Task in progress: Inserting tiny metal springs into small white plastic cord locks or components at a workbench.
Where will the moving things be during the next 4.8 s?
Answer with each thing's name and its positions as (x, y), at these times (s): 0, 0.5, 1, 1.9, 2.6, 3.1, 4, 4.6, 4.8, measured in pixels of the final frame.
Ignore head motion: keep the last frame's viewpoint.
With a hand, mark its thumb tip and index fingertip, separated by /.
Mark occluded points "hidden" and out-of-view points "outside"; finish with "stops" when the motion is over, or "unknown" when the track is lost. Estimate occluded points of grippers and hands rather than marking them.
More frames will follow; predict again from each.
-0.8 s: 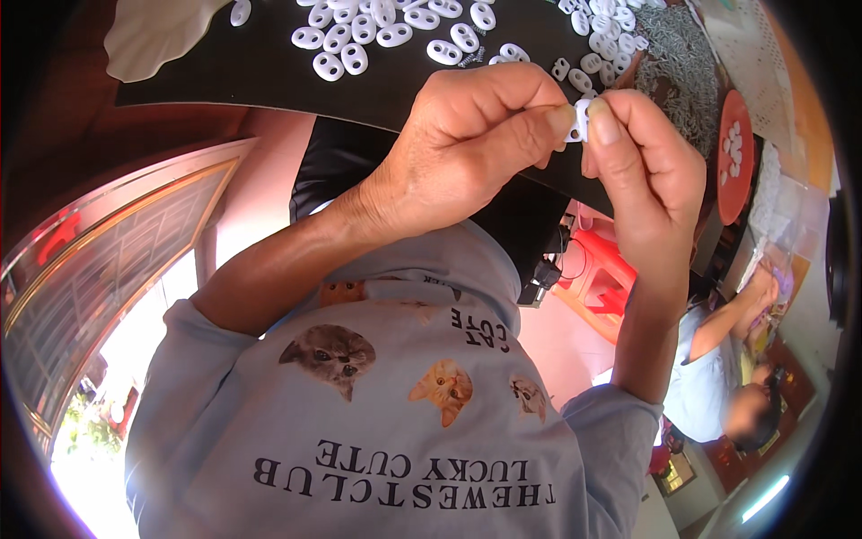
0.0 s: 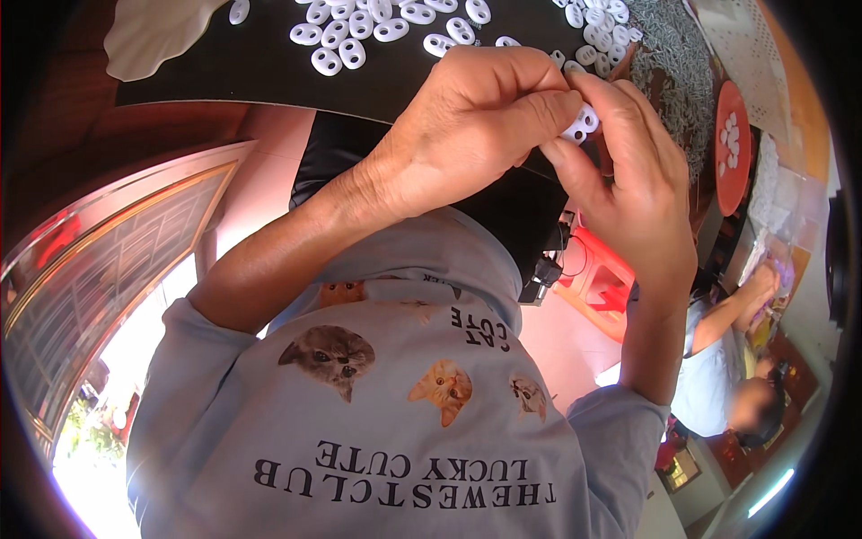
white oval two-hole cord lock: (582, 125) (579, 143) (579, 140) (578, 136) hidden hidden hidden hidden hidden
small white plastic cord lock insert: hidden hidden hidden hidden outside outside (533, 9) (553, 62) (560, 85)
left hand: (570, 106)/(565, 126) (563, 122)/(558, 146) (552, 127)/(559, 140) (557, 124)/(555, 147) (567, 131)/(543, 158) (568, 134)/(517, 152) (569, 144)/(537, 152) (566, 158)/(562, 133) (542, 150)/(538, 132)
right hand: (559, 132)/(581, 85) (534, 145)/(588, 143) (525, 143)/(582, 152) (539, 148)/(585, 122) (727, 129)/(723, 128) outside (547, 15)/(558, 12) (597, 79)/(608, 87) (582, 135)/(590, 140)

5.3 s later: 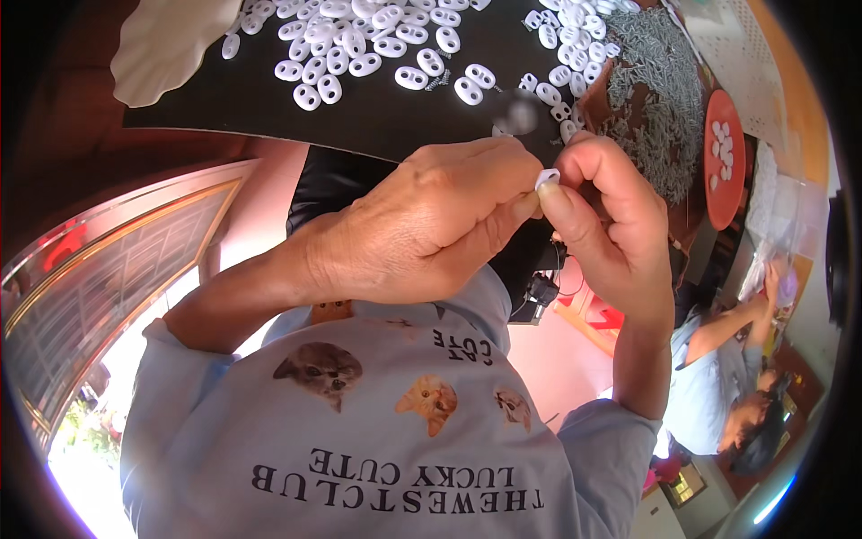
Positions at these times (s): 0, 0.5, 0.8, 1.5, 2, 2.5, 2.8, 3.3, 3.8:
small white plastic cord lock insert: (547, 179) (545, 189) (550, 141) (545, 134) (530, 125) (537, 114) stops
left hand: (534, 207)/(524, 205) (521, 196)/(513, 203) (526, 140)/(522, 156) (517, 119)/(523, 127) (500, 109)/(533, 115) (511, 105)/(528, 119) (515, 110)/(528, 124) (516, 108)/(525, 123) (518, 115)/(524, 129)
right hand: (541, 186)/(565, 192) (544, 197)/(561, 193) (572, 52)/(580, 51) (563, 43)/(573, 41) (555, 108)/(549, 86) (568, 99)/(563, 97) (559, 95)/(555, 95) (554, 95)/(551, 89) (542, 90)/(537, 97)

